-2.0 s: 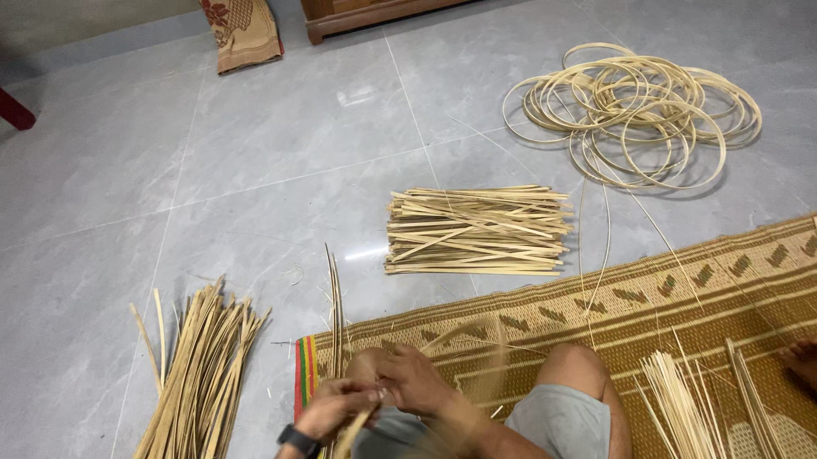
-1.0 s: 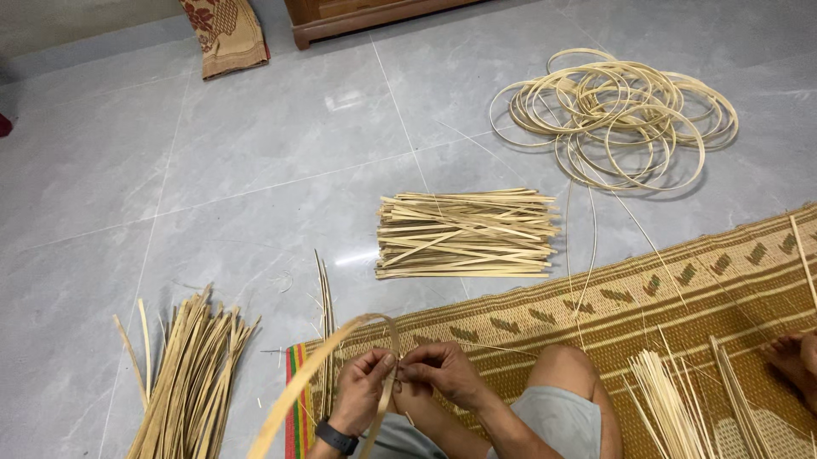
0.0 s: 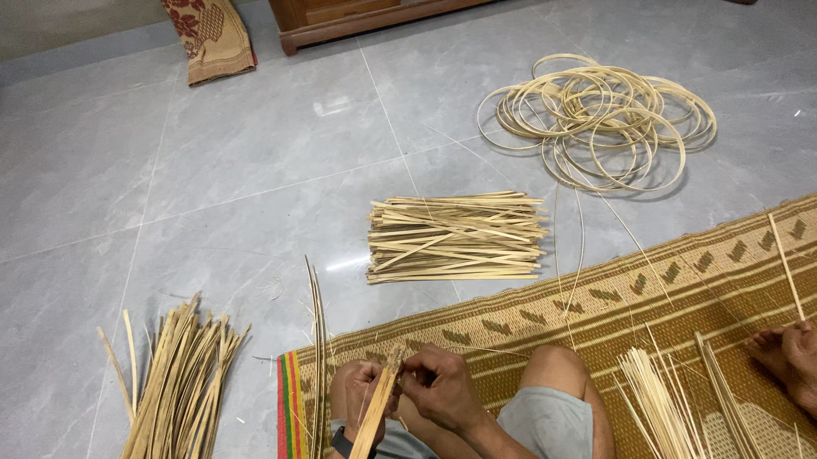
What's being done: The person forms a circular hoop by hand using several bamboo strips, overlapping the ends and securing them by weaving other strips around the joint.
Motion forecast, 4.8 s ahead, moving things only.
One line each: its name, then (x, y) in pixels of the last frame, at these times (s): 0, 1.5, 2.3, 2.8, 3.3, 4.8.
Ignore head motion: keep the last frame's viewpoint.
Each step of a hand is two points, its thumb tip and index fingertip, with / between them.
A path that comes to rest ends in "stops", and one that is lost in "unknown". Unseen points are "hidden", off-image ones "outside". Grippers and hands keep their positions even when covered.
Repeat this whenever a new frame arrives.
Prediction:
bamboo hoop: (375, 408) (463, 404) (401, 357) (319, 396) (294, 379) (422, 382)
thin bamboo binding strip: (398, 365) (429, 369) (373, 328) (388, 308) (422, 316) hidden
left hand: (402, 346)/(405, 363) (417, 370)/(422, 358) (343, 324)/(347, 313) (390, 318)/(401, 318) (408, 334)/(416, 331) (386, 314)/(384, 320)
right hand: (404, 375)/(405, 375) (434, 370)/(438, 398) (527, 381)/(508, 383) (408, 330)/(406, 305) (436, 306)/(430, 311) (491, 321)/(486, 317)

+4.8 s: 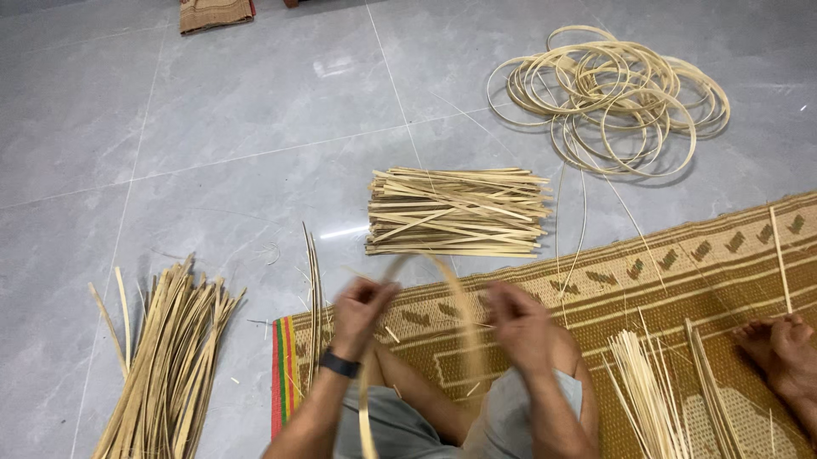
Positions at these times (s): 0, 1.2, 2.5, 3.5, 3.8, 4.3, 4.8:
bamboo hoop: (419, 357) (461, 350) (446, 355) (452, 317) (423, 260) (431, 302) (434, 280)
left hand: (386, 289)/(384, 294) (419, 334)/(421, 324) (388, 293)/(393, 315) (372, 277)/(375, 306) (324, 263)/(338, 282) (353, 239)/(347, 260) (334, 258)/(345, 280)
right hand: (493, 301)/(488, 297) (434, 344)/(438, 356) (450, 280)/(460, 248) (497, 236)/(511, 272) (530, 250)/(502, 256) (514, 257)/(502, 274) (530, 239)/(507, 253)

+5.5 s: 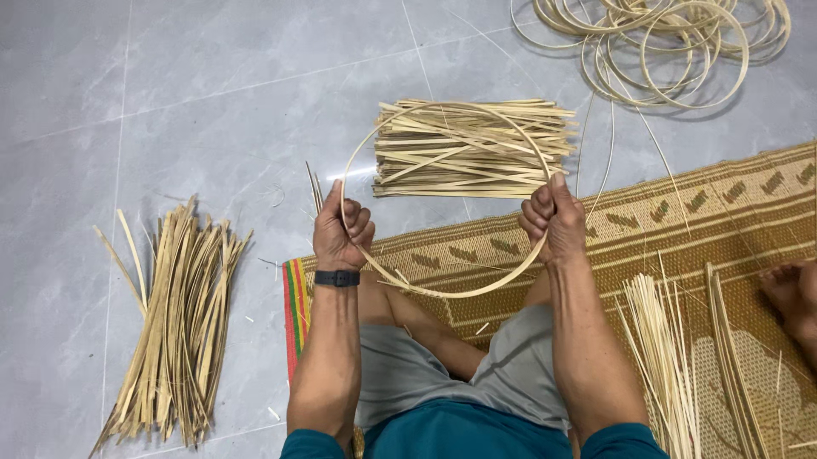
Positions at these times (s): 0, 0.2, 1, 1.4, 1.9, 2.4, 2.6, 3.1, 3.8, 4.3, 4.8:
bamboo hoop: (448, 199) (441, 173) (440, 222) (717, 37) hidden hidden hidden hidden hidden hidden hidden
wide bamboo hoop strip: hidden hidden hidden (321, 264) (317, 268) (421, 307) (488, 302) (506, 329) (420, 356) (428, 330) (433, 328)
left hand: (331, 182)/(341, 208) (323, 187)/(345, 206) (328, 244)/(341, 242) (334, 342)/(305, 343) (323, 322)/(314, 330) (356, 338)/(350, 339) (347, 360)/(343, 355) (207, 348)/(211, 341) (397, 271)/(380, 282) (424, 276)/(426, 293) (434, 294)/(437, 307)
right hand: (561, 176)/(548, 204) (561, 187)/(525, 194) (527, 218)/(517, 221) (548, 222)/(535, 222) (506, 263)/(496, 265) (565, 215)/(544, 203) (667, 228)/(668, 215) (765, 261)/(797, 254) (491, 302)/(443, 293) (464, 303)/(424, 294) (461, 303)/(451, 286)

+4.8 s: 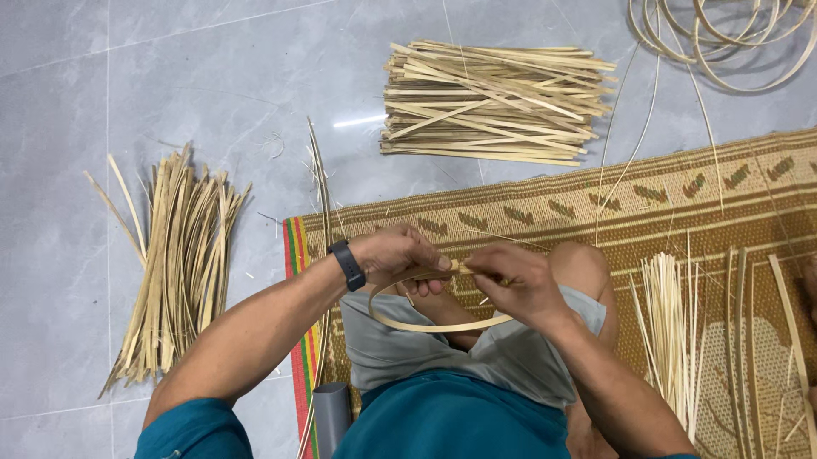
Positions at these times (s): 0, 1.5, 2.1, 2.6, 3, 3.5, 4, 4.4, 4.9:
wide bamboo hoop strip: (442, 300) (454, 230) (452, 211) (455, 216) (466, 218) (476, 198) (456, 189) (518, 255) (439, 202)
thin bamboo binding strip: hidden hidden (592, 278) (551, 264) (524, 235) (539, 222) (380, 227) (487, 227) (465, 227)
left hand: (445, 262)/(447, 276) (399, 244)/(408, 255) (418, 254)/(429, 262) (423, 261)/(433, 270) (431, 260)/(436, 270) (433, 251)/(439, 264) (419, 231)/(422, 245) (475, 284)/(477, 295) (438, 243)/(443, 236)
right hand: (474, 275)/(465, 259) (645, 270)/(650, 274) (520, 244)/(520, 236) (442, 266)/(443, 263) (425, 230)/(431, 227) (433, 237)/(445, 226) (452, 271)/(457, 272) (446, 209)/(441, 220) (443, 243)/(444, 232)

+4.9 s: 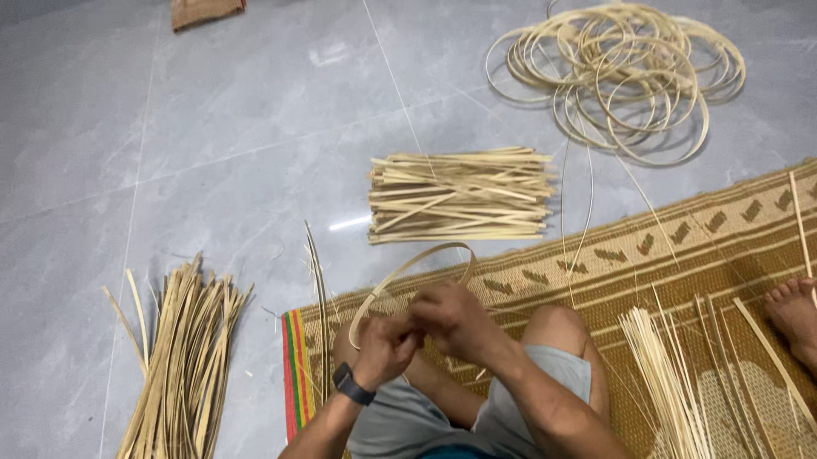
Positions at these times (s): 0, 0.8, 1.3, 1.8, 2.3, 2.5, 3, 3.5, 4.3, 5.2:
wide bamboo hoop strip: (411, 291) (442, 281) (415, 260) (436, 285) (413, 298) (421, 297) (420, 372) (469, 380) (353, 360) (426, 320)
thin bamboo binding strip: (436, 311) (403, 313) (400, 317) (415, 320) (389, 312) (387, 315) (371, 381) (402, 374) (344, 303) (312, 299)
left hand: (417, 330)/(422, 323) (431, 348)/(436, 343) (389, 313)/(398, 310) (422, 339)/(428, 332) (388, 326)/(383, 305) (377, 328)/(370, 313) (386, 356)/(388, 356) (399, 350)/(400, 351) (394, 327)/(399, 335) (355, 279)/(357, 274)
right hand: (414, 322)/(413, 312) (412, 301)/(406, 310) (423, 353)/(424, 354) (421, 308)/(416, 311) (408, 317)/(406, 323) (378, 320)/(367, 322) (374, 349)/(390, 352) (395, 337)/(397, 330) (401, 322)/(411, 324) (526, 285)/(507, 285)

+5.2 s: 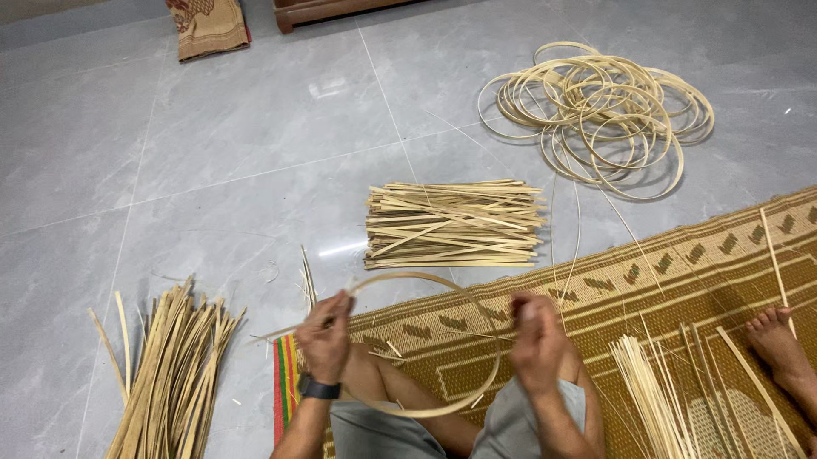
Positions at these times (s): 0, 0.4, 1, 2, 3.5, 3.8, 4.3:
wide bamboo hoop strip: (419, 344) (463, 363) (463, 358) (443, 363) (448, 330) (453, 318) (447, 307)
thin bamboo binding strip: (306, 321) (465, 391) (446, 364) (425, 335) (591, 238) (570, 220) (579, 229)
left hand: (350, 302)/(352, 298) (430, 333)/(436, 321) (440, 319)/(444, 311) (396, 312)/(400, 310) (356, 275)/(367, 292) (363, 258)/(364, 275) (373, 243)/(366, 264)
right hand: (516, 308)/(498, 309) (448, 333)/(441, 343) (446, 418)/(447, 416) (471, 328)/(479, 304) (535, 267)/(513, 273) (535, 257)/(512, 267) (529, 257)/(537, 288)

